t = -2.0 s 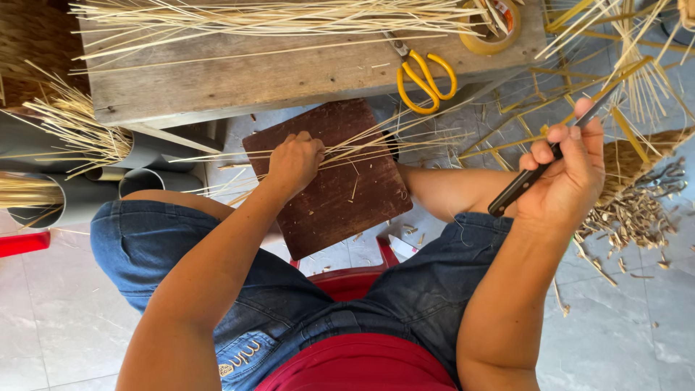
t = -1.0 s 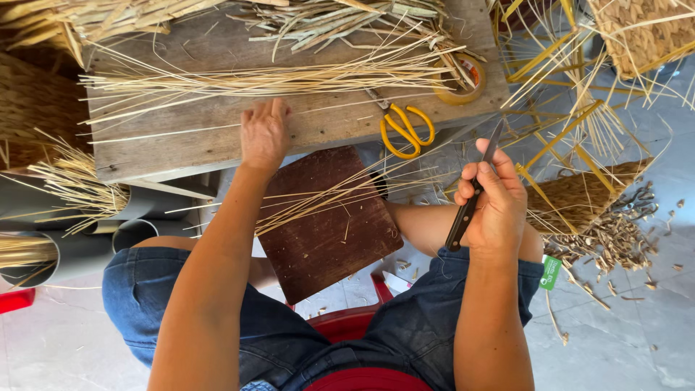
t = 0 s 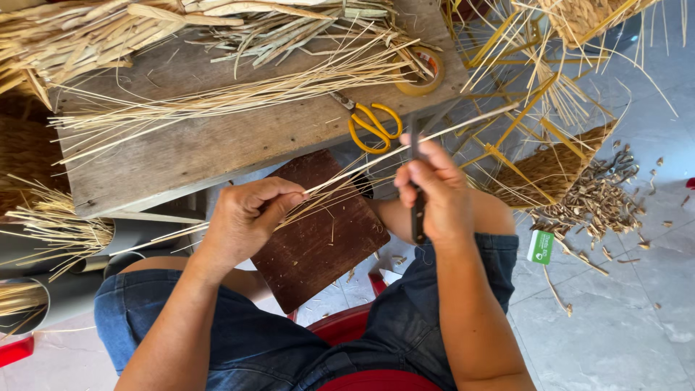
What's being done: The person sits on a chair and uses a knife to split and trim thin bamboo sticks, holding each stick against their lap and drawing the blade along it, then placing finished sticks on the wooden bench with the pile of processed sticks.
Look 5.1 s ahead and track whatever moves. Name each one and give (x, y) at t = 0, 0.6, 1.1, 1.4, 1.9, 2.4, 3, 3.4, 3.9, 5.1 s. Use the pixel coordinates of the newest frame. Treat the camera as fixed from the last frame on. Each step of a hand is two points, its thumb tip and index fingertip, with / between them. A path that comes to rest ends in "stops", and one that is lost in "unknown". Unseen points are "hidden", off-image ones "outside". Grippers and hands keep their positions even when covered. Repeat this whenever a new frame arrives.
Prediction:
black-handled knife: (416, 182) (387, 203) (412, 189) (490, 165) (404, 190) (376, 210) (352, 216) (439, 178) (373, 237) (374, 318)
long thin bamboo stick: (315, 189) (315, 180) (306, 194) (261, 176) (310, 182) (293, 173) (335, 184) (273, 193) (100, 231) (254, 379)
left hand: (299, 199)/(303, 195) (297, 193)/(305, 186) (292, 203)/(297, 199) (246, 185)/(254, 182) (296, 191)/(299, 186) (278, 183)/(283, 174) (293, 205)/(295, 203) (267, 200)/(273, 195) (55, 248)/(60, 243) outside
right hand: (414, 165)/(409, 140) (381, 193)/(376, 155) (410, 170)/(404, 143) (493, 143)/(502, 114) (392, 175)/(388, 141) (363, 197)/(353, 162) (344, 204)/(337, 175) (438, 158)/(443, 125) (361, 221)/(347, 199) (349, 306)/(345, 304)

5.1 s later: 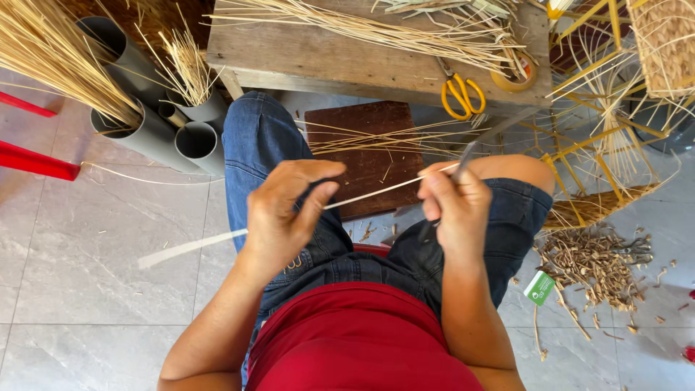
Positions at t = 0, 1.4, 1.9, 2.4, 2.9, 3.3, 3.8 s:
black-handled knife: (450, 190) (428, 240) (411, 259) (409, 261) (403, 262) (400, 261) (410, 254)
long thin bamboo stick: (331, 205) (339, 229) (339, 233) (338, 234) (342, 233) stops
left hand: (331, 187)/(332, 171) (376, 211)/(385, 191) (380, 216)/(388, 199) (379, 216)/(388, 198) (383, 213)/(385, 199) (383, 209)/(383, 197) (387, 208)/(384, 198)
right hand: (434, 174)/(430, 173) (432, 236)/(421, 188) (422, 241)/(408, 188) (420, 238)/(406, 193) (412, 241)/(400, 194) (410, 240)/(400, 195) (422, 226)/(408, 188)

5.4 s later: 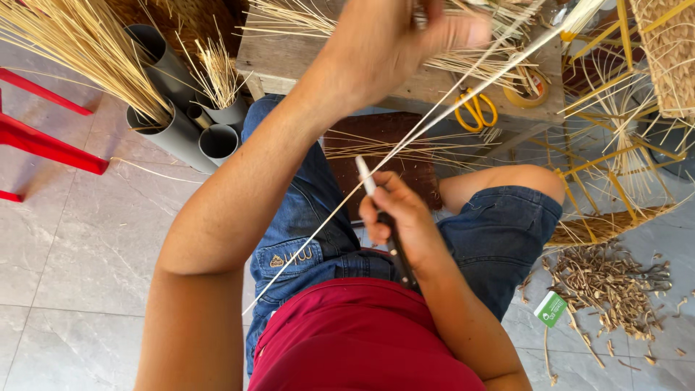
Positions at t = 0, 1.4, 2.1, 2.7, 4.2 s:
black-handled knife: (384, 222) (384, 227) (409, 206) (360, 112) (360, 151)
long thin bamboo stick: (402, 147) (413, 92) (352, 108) (347, 66) (307, 75)
thin split bamboo strip: (443, 100) (406, 105) (358, 129) (333, 97) hidden
left hand: (457, 74)/(434, 31) (409, 101)/(411, 106) (358, 125)/(362, 131) (337, 131)/(333, 137) (283, 136)/(289, 132)
right hand: (377, 192)/(368, 183) (372, 201)/(366, 197) (398, 180)/(391, 176) (336, 98)/(341, 100) (353, 125)/(335, 122)

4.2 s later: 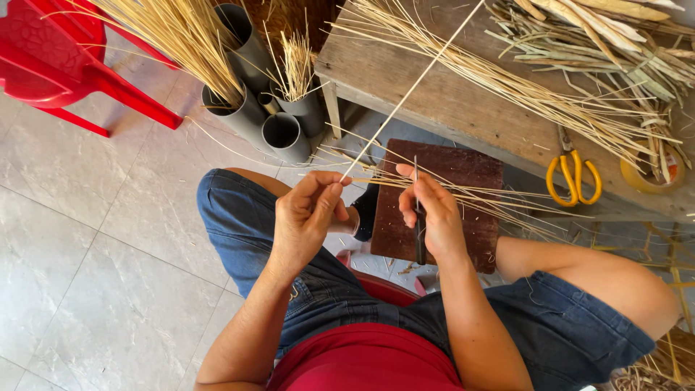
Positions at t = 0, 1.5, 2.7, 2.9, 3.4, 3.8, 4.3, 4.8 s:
black-handled knife: (418, 211) (532, 234) (493, 248) (499, 254) (452, 277) (455, 281) (535, 268) (436, 276)
long thin bamboo stick: (382, 126) (387, 244) (389, 243) (386, 244) (424, 240) (424, 248) (370, 263) (415, 248)
left hand: (337, 187)/(346, 183) (317, 270)/(324, 273) (317, 269)/(325, 269) (322, 267)/(333, 260) (368, 260)/(375, 258) (364, 273)/(371, 270) (328, 273)/(335, 272) (356, 267)/(363, 266)
right hand: (420, 182)/(401, 168) (545, 208)/(556, 191) (497, 221)/(491, 197) (503, 228)/(498, 205) (443, 252)/(433, 227) (449, 257)/(440, 232) (553, 244)/(551, 218) (431, 265)/(424, 235)

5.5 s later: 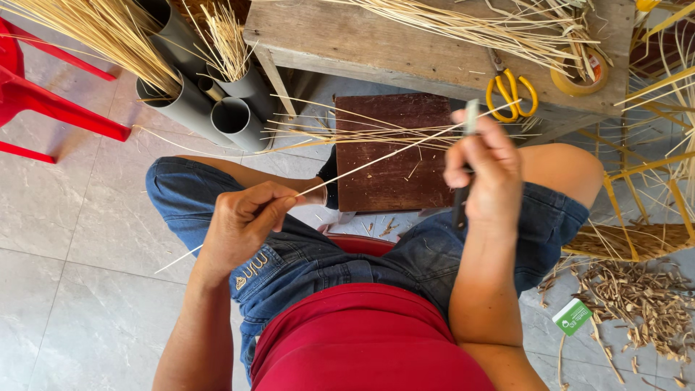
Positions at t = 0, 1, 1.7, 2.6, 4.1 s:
black-handled knife: (465, 165) (401, 193) (469, 175) (426, 186) (391, 195)
long thin bamboo stick: (337, 179) (358, 172) (319, 175) (309, 180) (365, 82)
left hand: (291, 199)/(300, 199) (333, 188)/(335, 183) (301, 189)/(304, 185) (306, 184)/(308, 180) (342, 182)/(337, 170)
right hand: (475, 136)/(467, 115) (389, 174)/(377, 152) (473, 148)/(471, 112) (424, 161)/(418, 129) (368, 174)/(366, 173)

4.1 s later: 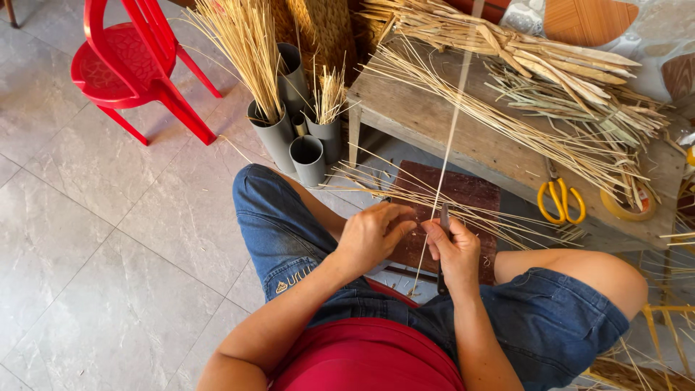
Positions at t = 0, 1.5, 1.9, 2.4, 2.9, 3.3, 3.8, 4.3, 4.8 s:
black-handled knife: (443, 250) (477, 253) (558, 263) (431, 266) (509, 259) (490, 256) (563, 271) (438, 264) (542, 268)
long thin bamboo stick: (447, 152) (483, 213) (351, 211) (494, 208) (448, 217) (439, 223) (355, 187) (466, 218) (392, 217)
left hand: (413, 222)/(411, 211) (395, 226)/(395, 222) (336, 210)/(337, 208) (395, 230)/(397, 228) (348, 219)/(351, 218) (376, 229)/(376, 231) (321, 206)/(324, 206) (391, 230)/(393, 231) (341, 216)/(345, 216)
right hand: (428, 226)/(426, 225) (482, 227)/(475, 208) (588, 236)/(594, 215) (419, 238)/(409, 218) (516, 227)/(514, 207) (499, 228)/(495, 208) (589, 240)/(595, 224) (433, 234)/(424, 217) (564, 241)/(565, 222)

